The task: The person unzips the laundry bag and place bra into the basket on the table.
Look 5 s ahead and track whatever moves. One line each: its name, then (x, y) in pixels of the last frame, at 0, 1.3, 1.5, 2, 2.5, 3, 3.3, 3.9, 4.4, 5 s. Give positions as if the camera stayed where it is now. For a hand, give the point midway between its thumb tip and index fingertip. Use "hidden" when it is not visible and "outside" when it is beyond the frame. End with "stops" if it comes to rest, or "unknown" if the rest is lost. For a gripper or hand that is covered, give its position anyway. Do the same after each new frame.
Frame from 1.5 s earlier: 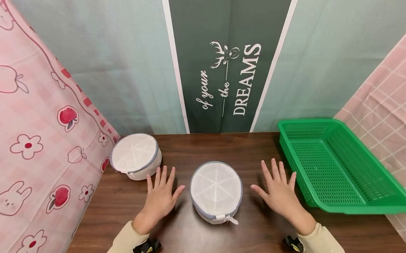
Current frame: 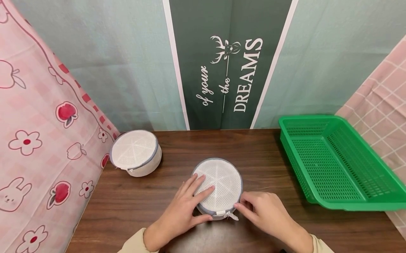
round white mesh laundry bag: (217, 188) (216, 185) (217, 183) (216, 180) stops
left hand: (218, 207) (218, 198) (219, 195) (220, 192) (219, 190) (200, 192) (209, 202) (214, 199) stops
right hand: (244, 211) (238, 211) (238, 208) (234, 205) stops

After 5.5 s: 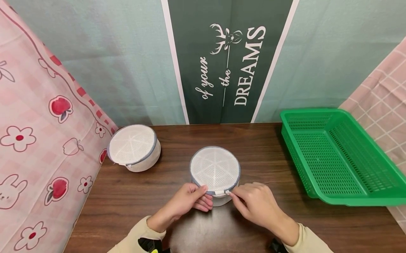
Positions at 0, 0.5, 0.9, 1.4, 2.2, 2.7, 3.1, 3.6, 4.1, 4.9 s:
left hand: (214, 197) (214, 198) (214, 199) (213, 199) (212, 200) (212, 200) (212, 199) (210, 194) (207, 187) (203, 180)
right hand: (239, 201) (239, 201) (241, 201) (252, 197) (261, 189) (263, 179) (263, 178) (264, 181) (262, 187) (256, 196)

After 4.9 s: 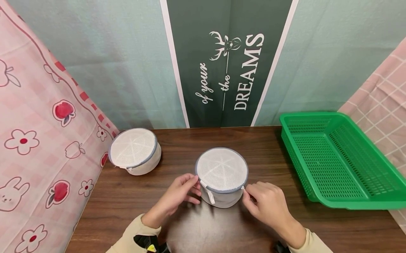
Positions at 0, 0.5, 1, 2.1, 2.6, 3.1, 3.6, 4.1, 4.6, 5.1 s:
left hand: (203, 183) (201, 180) (201, 178) (215, 196) (221, 196) (222, 197) (222, 198) stops
right hand: (256, 199) (252, 202) (245, 206) (239, 207) (238, 207) (237, 207) (238, 205) (240, 204) (245, 203) (250, 201)

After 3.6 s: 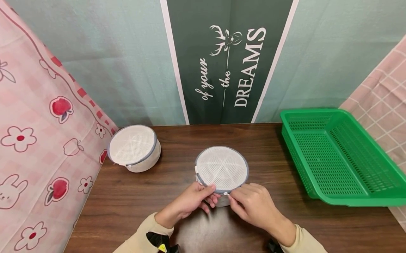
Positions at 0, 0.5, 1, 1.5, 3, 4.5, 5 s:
right hand: (238, 203) (240, 202) (245, 201) (250, 198) (263, 189) (263, 173) (265, 173)

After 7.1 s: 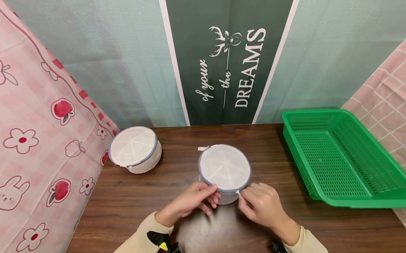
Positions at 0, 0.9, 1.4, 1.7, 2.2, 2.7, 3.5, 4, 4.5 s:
right hand: (250, 201) (238, 205) (234, 205) (235, 205) (237, 205) (240, 204) (254, 201) (261, 197) (266, 191)

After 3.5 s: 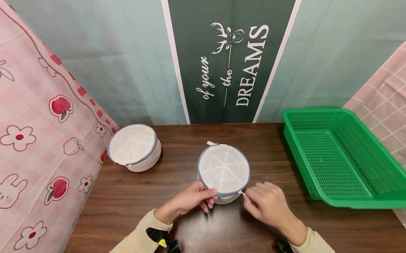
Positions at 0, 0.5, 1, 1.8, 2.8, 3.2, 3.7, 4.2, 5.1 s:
left hand: (220, 200) (219, 199) (219, 200) (219, 200) (219, 200) (219, 198) (214, 192) (209, 182) (211, 191)
right hand: (255, 201) (263, 197) (267, 191) (269, 182) (270, 178) (270, 178) (268, 183) (266, 190) (259, 195)

